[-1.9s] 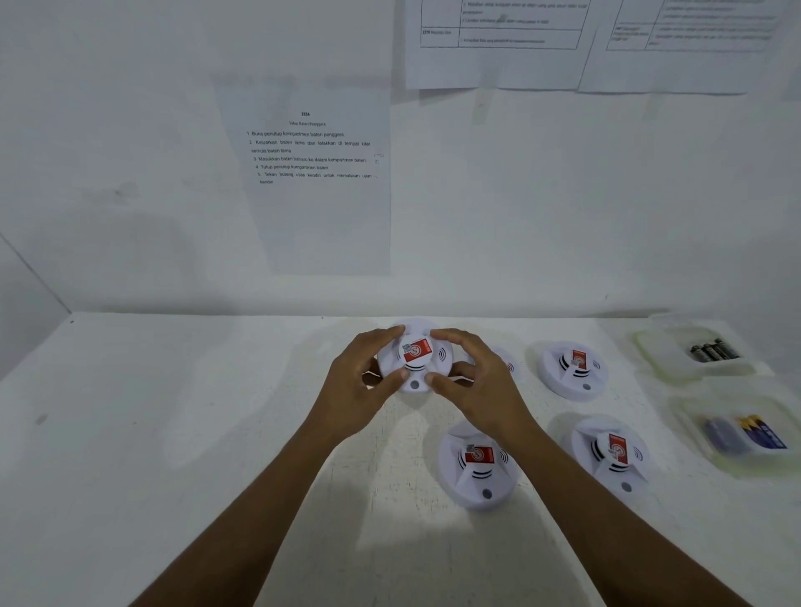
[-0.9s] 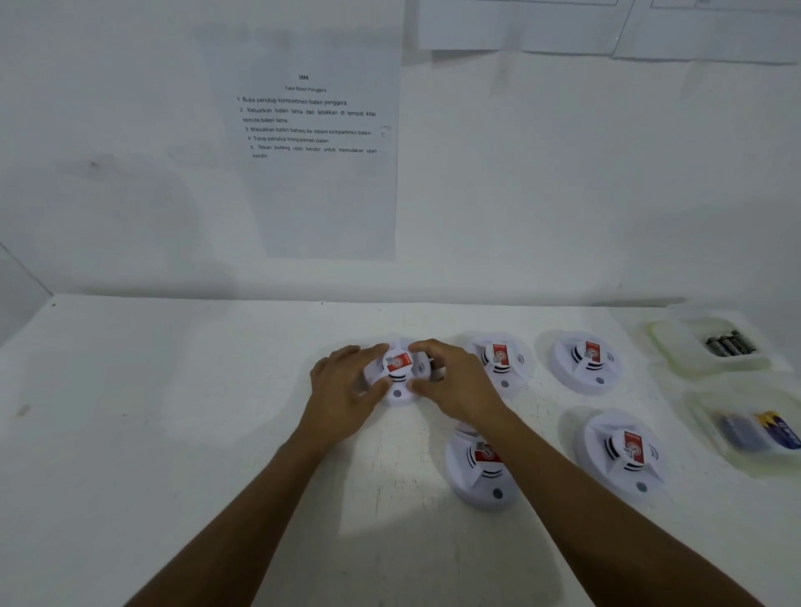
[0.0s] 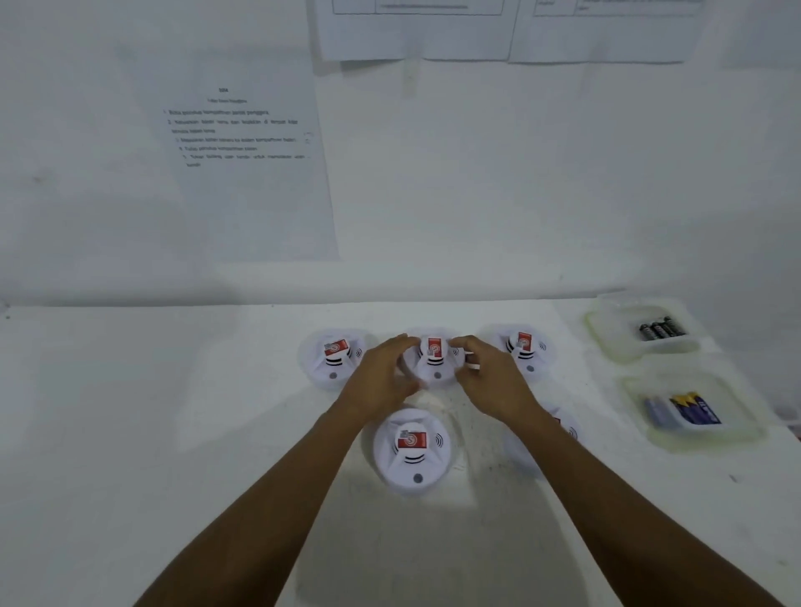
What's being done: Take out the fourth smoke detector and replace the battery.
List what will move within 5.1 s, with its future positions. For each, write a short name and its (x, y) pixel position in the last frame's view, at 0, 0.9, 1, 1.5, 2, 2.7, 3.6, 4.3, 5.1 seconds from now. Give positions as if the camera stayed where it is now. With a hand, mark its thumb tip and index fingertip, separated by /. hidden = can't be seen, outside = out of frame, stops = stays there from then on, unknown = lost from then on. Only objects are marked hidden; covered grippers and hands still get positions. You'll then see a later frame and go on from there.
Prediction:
white smoke detector: (433, 355) (460, 328) (464, 336) (464, 353) (454, 349) (432, 355) (403, 351) (609, 376) (691, 385)
white battery cover plate: hidden (452, 324) (457, 332) (457, 347) (449, 341) (452, 349) (449, 364) stops
blue and yellow battery: hidden hidden hidden hidden hidden (417, 336) (395, 328) (598, 347) (684, 356)
blue and yellow battery: hidden hidden hidden hidden hidden (419, 345) (398, 339) (584, 356) (665, 365)
left hand: (424, 381)/(426, 348) (467, 369)/(427, 294) (466, 378)/(435, 300) (467, 402)/(447, 319) (482, 394)/(446, 319) (457, 396)/(416, 339) (414, 398)/(394, 318) (597, 422)/(610, 340) (684, 431)/(655, 339)
right hand: (460, 371)/(448, 347) (478, 336)/(490, 307) (477, 345)/(488, 306) (481, 359)/(480, 312) (437, 357)/(461, 307) (436, 361)/(439, 323) (458, 326)/(453, 317) (568, 357)/(594, 351) (646, 363)/(682, 350)

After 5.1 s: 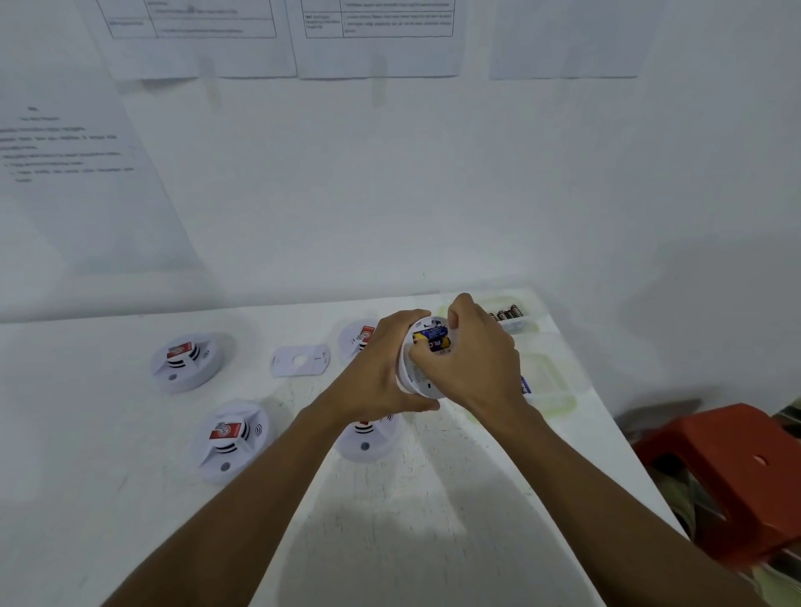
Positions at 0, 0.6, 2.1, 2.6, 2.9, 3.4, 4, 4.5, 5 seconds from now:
white smoke detector: (429, 355) (441, 350) (478, 344) (478, 340) (478, 341) (473, 336) (462, 336) (457, 318) (450, 304)
blue and yellow battery: (432, 330) (442, 325) (537, 378) stops
blue and yellow battery: (437, 342) (447, 337) (475, 334) (476, 331) (472, 332) (472, 325) (544, 374) (553, 381) (553, 381)
left hand: (447, 400)/(434, 320) (461, 391)/(441, 324) (486, 391)/(473, 309) (502, 379)/(478, 302) (500, 378)/(477, 302) (500, 371)/(476, 300) (477, 383)/(451, 301) (468, 364)/(446, 285) (461, 349)/(440, 275)
right hand: (421, 341)/(451, 327) (432, 333)/(444, 311) (533, 333)/(521, 336) (501, 331)/(493, 322) (498, 334)/(491, 323) (486, 320)/(497, 319) (538, 353)/(537, 356) (523, 304)/(522, 304) (489, 317)/(488, 311)

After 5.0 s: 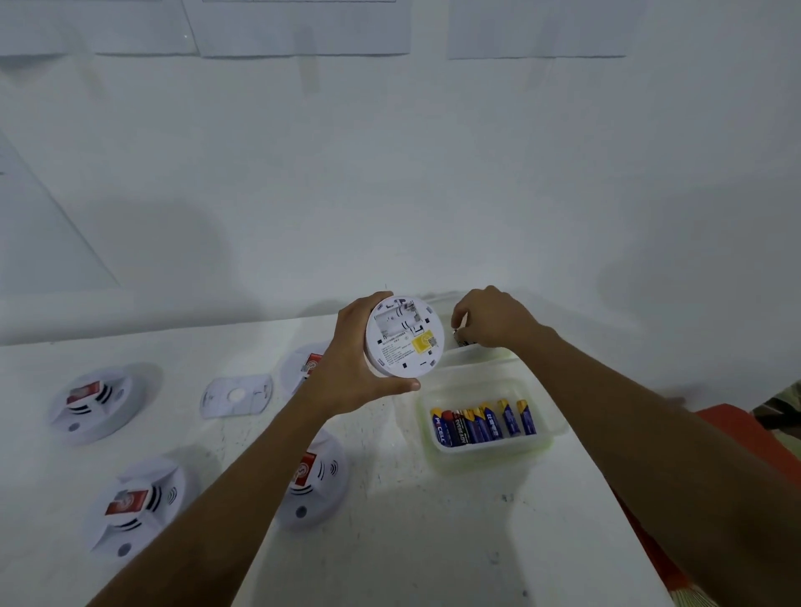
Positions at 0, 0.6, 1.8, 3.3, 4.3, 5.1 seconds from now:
white smoke detector: (404, 335) (398, 341) (410, 366) (377, 354) (355, 400) (169, 419)
black battery: (459, 335) (443, 306) (410, 355) (373, 344) (353, 386) (168, 405)
black battery: (471, 338) (471, 338) hidden (404, 307) (358, 369) (170, 389)
left hand: (417, 389)/(392, 300) (413, 393)/(386, 306) (425, 423)/(405, 323) (389, 407)/(371, 316) (373, 454)/(353, 352) (179, 482)/(173, 373)
right hand: (456, 339)/(456, 331) (445, 297)/(446, 288) (439, 354)/(430, 337) (405, 305)/(411, 290) (329, 376)/(364, 351) (209, 390)/(212, 392)

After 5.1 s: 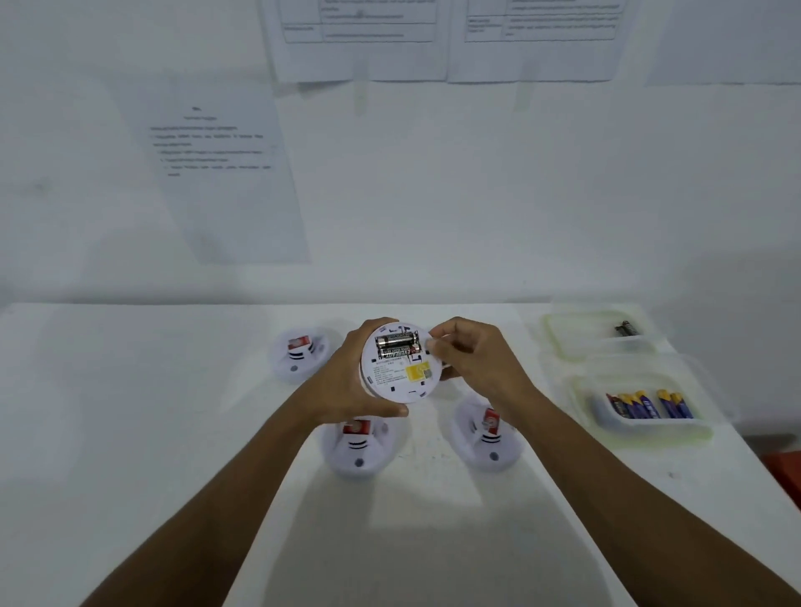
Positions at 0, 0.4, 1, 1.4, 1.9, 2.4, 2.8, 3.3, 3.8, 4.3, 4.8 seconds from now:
white smoke detector: (400, 362) (321, 353) (346, 346) (389, 351) (401, 352) (401, 350) (396, 347) stops
white battery cover plate: (402, 359) (396, 358) (419, 353) (409, 343) (412, 350) (406, 346) stops
black battery: (398, 350) (318, 342) (343, 336) (377, 342) hidden hidden hidden hidden hidden hidden hidden
black battery: (397, 339) (316, 333) (342, 326) (375, 332) hidden hidden hidden hidden hidden hidden hidden
left hand: (411, 411)/(401, 327) (329, 400)/(322, 321) (351, 391)/(343, 315) (400, 398)/(392, 318) (412, 399)/(399, 322) (402, 389)/(391, 325) (415, 372)/(391, 316) (410, 368)/(385, 320) (415, 369)/(396, 326) (416, 391)/(385, 309) (414, 388)/(386, 303)
right hand: (429, 343)/(429, 345) (395, 370)/(390, 343) (424, 333)/(420, 319) (417, 322)/(425, 312) (411, 340)/(416, 326) (386, 351)/(402, 321) (381, 348)/(405, 315) (377, 348)/(397, 314) (381, 338)/(402, 320) (375, 337)/(405, 315) (381, 330)/(407, 317)

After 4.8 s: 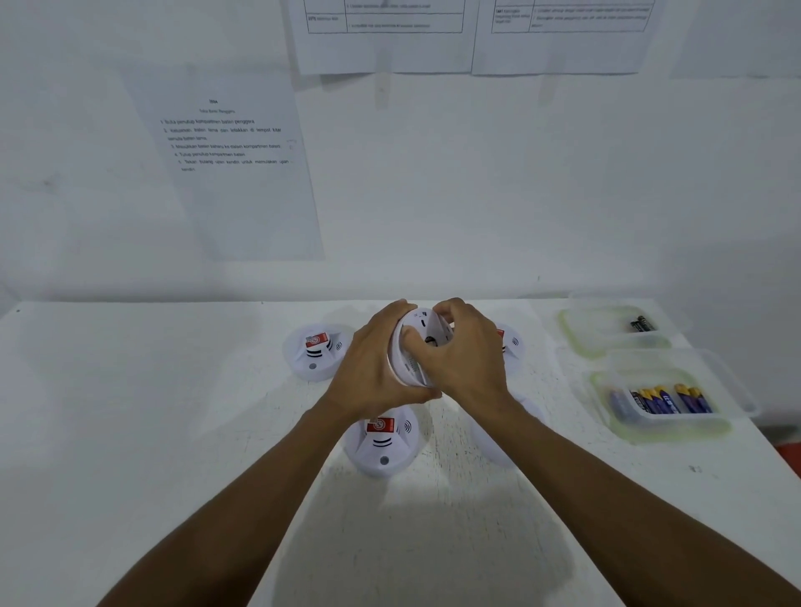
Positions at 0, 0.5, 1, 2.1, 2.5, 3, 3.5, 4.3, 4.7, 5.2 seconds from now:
white smoke detector: (418, 347) (419, 336) (419, 333) (423, 328) (424, 331) (422, 329) (421, 330) stops
left hand: (443, 386)/(412, 300) (440, 375)/(416, 303) (418, 334)/(405, 307) (408, 337)/(401, 299) (409, 340)/(404, 304) stops
right hand: (407, 327)/(432, 314) (425, 304)/(428, 313) (444, 315)/(428, 321) (430, 349)/(442, 306) (427, 351)/(439, 311) (426, 348)/(436, 308) (428, 347)/(436, 310) (436, 341)/(436, 310) (430, 342)/(433, 309) (425, 348)/(430, 311)

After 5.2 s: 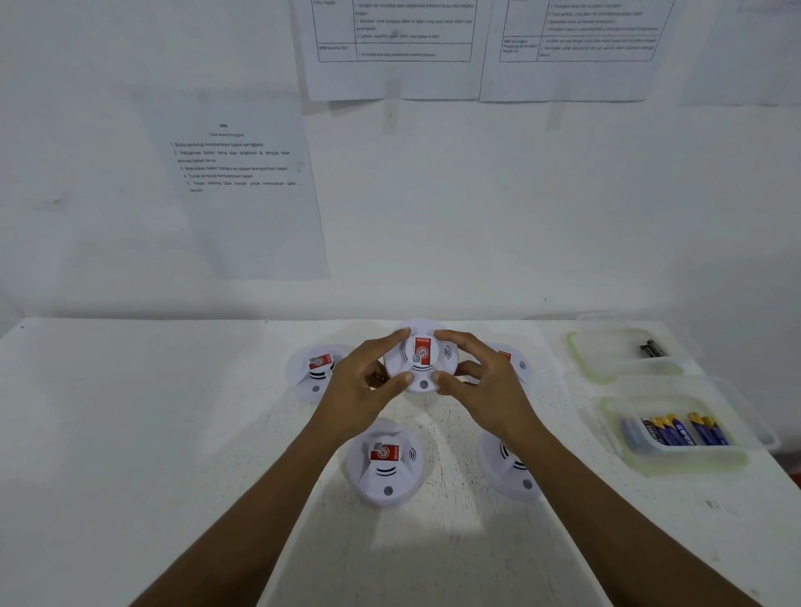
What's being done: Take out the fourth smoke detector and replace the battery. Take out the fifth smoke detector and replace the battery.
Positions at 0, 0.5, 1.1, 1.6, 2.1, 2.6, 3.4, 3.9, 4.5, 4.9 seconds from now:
white smoke detector: (422, 357) (423, 357) (424, 354) (424, 356) (419, 377) stops
white smoke detector: (512, 364) (512, 364) (512, 364) (512, 364) (512, 364) (512, 364) (538, 369) (564, 355) (555, 377) (549, 383)
left hand: (412, 370)/(403, 330) (414, 370)/(405, 330) (413, 367)/(406, 329) (413, 368)/(405, 331) (410, 386)/(407, 351) (408, 380)/(405, 355) (506, 390)/(499, 357) (518, 367)/(485, 323) (520, 424)/(502, 335) (527, 419)/(502, 336)
right hand: (431, 373)/(436, 335) (432, 375)/(436, 336) (433, 371)/(438, 332) (433, 373)/(438, 335) (428, 389)/(428, 357) (431, 386)/(426, 359) (531, 389)/(519, 359) (552, 342)/(552, 311) (552, 363)/(538, 350) (510, 378)/(512, 343)

